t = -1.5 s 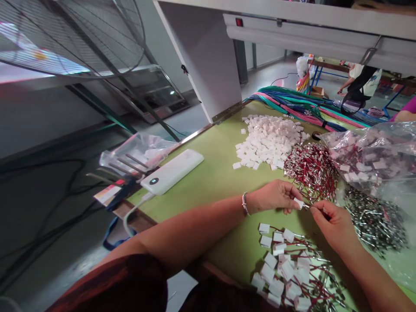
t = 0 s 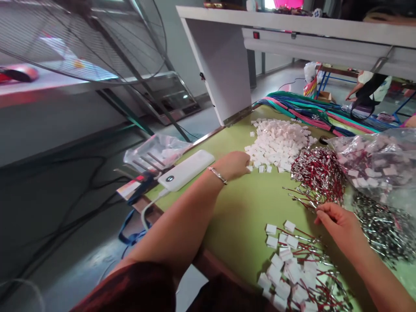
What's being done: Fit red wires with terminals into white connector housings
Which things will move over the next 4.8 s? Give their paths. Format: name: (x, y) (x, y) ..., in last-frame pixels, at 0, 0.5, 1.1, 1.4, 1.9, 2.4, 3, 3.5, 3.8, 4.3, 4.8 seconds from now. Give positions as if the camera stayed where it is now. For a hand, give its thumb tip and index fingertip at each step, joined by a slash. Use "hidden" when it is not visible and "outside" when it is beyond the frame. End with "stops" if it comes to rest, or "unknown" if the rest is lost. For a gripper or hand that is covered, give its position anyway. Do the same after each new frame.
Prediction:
white connector housing: hidden (278, 180) (301, 201) (302, 201) (306, 209) (305, 207) (303, 242) hidden hidden hidden hidden
red wire with terminals: (312, 208) (311, 207) (310, 207) (311, 208) (313, 216) (312, 211) (315, 251) hidden hidden hidden hidden
left hand: (247, 170)/(245, 168) (278, 186)/(275, 182) (301, 204)/(304, 201) (302, 204)/(305, 201) (305, 207)/(309, 210) (309, 210)/(305, 206) (304, 250)/(305, 247) (278, 165)/(279, 167) (283, 173)/(283, 168) (281, 169)/(285, 170) (284, 176)/(288, 173)
right hand: (318, 211)/(316, 215) (318, 211)/(315, 215) (315, 212)/(313, 218) (314, 212)/(315, 225) (313, 218)/(317, 227) (309, 213)/(314, 228) (318, 212)/(319, 224) (311, 206)/(310, 207) (314, 205)/(312, 211) (322, 211)/(314, 205) (318, 207)/(319, 217)

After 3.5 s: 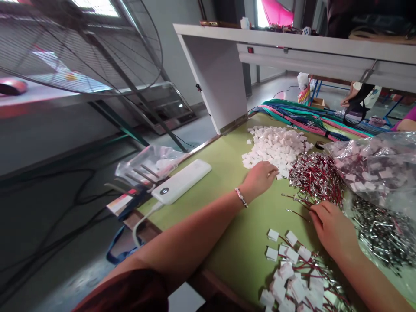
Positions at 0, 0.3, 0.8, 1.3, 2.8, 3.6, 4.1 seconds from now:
white connector housing: hidden hidden (284, 180) (282, 180) (297, 203) (298, 214) (298, 222)
red wire with terminals: (298, 213) (298, 213) (298, 213) (301, 214) (307, 211) (307, 218) (308, 216)
left hand: (276, 172)/(277, 174) (281, 180)/(281, 175) (279, 176)/(283, 177) (282, 183)/(286, 179) (310, 210)/(302, 213) (308, 216)/(303, 217) (309, 219)/(305, 222)
right hand: (311, 213)/(311, 214) (314, 212)/(312, 217) (323, 218)/(314, 212) (318, 214)/(320, 224) (315, 213)/(310, 213) (316, 213)/(315, 221) (309, 218)/(309, 227)

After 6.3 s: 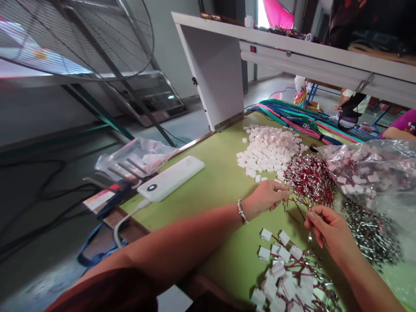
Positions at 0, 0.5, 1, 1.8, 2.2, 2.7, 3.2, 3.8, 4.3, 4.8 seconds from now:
white connector housing: hidden hidden hidden hidden hidden (285, 207) (285, 208) (286, 209) (291, 202) (295, 206)
left hand: (293, 194)/(289, 198) (296, 197)/(292, 202) (308, 213)/(307, 214) (293, 192)/(288, 198) (296, 196)/(289, 203) (298, 213)/(301, 218) (297, 216)/(299, 223) (296, 216)/(299, 220) (296, 204)/(300, 196) (299, 209)/(298, 205)
right hand: (308, 212)/(308, 222) (312, 210)/(311, 212) (297, 216)/(298, 227) (346, 217)/(347, 218) (348, 214)/(347, 217) (306, 218)/(299, 217) (304, 220)/(302, 227) (307, 221)/(297, 218) (313, 213)/(310, 220) (312, 215)/(310, 220)

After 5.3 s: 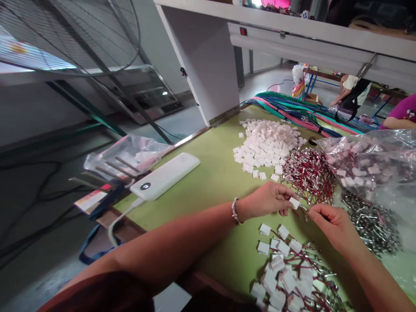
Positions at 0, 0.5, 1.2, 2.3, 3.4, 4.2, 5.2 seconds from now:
white connector housing: (294, 203) (295, 210) (297, 212) hidden hidden hidden hidden
red wire with terminals: hidden hidden hidden (294, 198) (299, 201) (299, 207) (297, 199)
left hand: (298, 209)/(299, 204) (296, 216)/(299, 212) (303, 219)/(302, 216) (286, 201)/(286, 206) (290, 188)/(289, 194) (295, 208)/(295, 215) (285, 183)/(290, 182)
right hand: (310, 213)/(310, 224) (310, 220)/(307, 231) (304, 217)/(307, 230) (299, 213)/(300, 217) (351, 221)/(353, 225) (305, 214)/(302, 219) (309, 213)/(302, 208)

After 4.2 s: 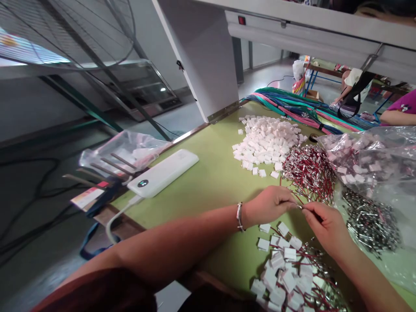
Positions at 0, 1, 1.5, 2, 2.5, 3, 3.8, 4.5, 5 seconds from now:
white connector housing: (275, 174) (278, 178) (279, 180) (287, 183) (291, 195) (296, 209) hidden hidden hidden
red wire with terminals: (300, 204) (297, 196) (301, 199) (302, 200) (303, 204) (303, 210) hidden hidden hidden
left hand: (295, 205)/(295, 212) (285, 180)/(290, 179) (279, 182)/(281, 181) (286, 188)/(290, 179) (294, 204)/(295, 196) (297, 215)/(301, 212) (295, 215)/(289, 219) (297, 198)/(296, 202) (295, 198)/(297, 204)
right hand: (306, 211)/(302, 216) (309, 210)/(302, 205) (310, 205)/(309, 210) (312, 205)/(309, 208) (306, 208)/(308, 222) (300, 215)/(305, 227) (310, 209)/(312, 213) (342, 202)/(344, 210) (340, 201)/(339, 205)

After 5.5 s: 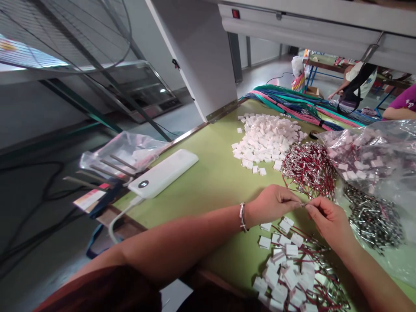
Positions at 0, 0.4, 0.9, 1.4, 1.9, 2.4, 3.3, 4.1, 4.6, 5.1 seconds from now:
white connector housing: (263, 172) (263, 172) (263, 172) (268, 173) (290, 190) (298, 203) (308, 198) hidden hidden hidden
red wire with terminals: (304, 205) (303, 211) (304, 206) (307, 199) (307, 198) (305, 211) (312, 200) hidden hidden hidden
left hand: (299, 205)/(301, 211) (298, 210)/(298, 214) (298, 208)/(301, 213) (272, 177)/(266, 173) (292, 195)/(295, 186) (299, 207)/(301, 205) (305, 199)/(310, 201) (308, 223)/(303, 232) (300, 184)/(293, 194) (301, 184)/(303, 188)
right hand: (306, 205)/(309, 216) (303, 208)/(310, 223) (310, 213)/(300, 211) (312, 203)/(310, 207) (312, 204)/(311, 212) (304, 215)/(309, 225) (310, 206)/(318, 217) (309, 234)/(317, 240) (348, 200)/(347, 208) (319, 204)/(318, 205)

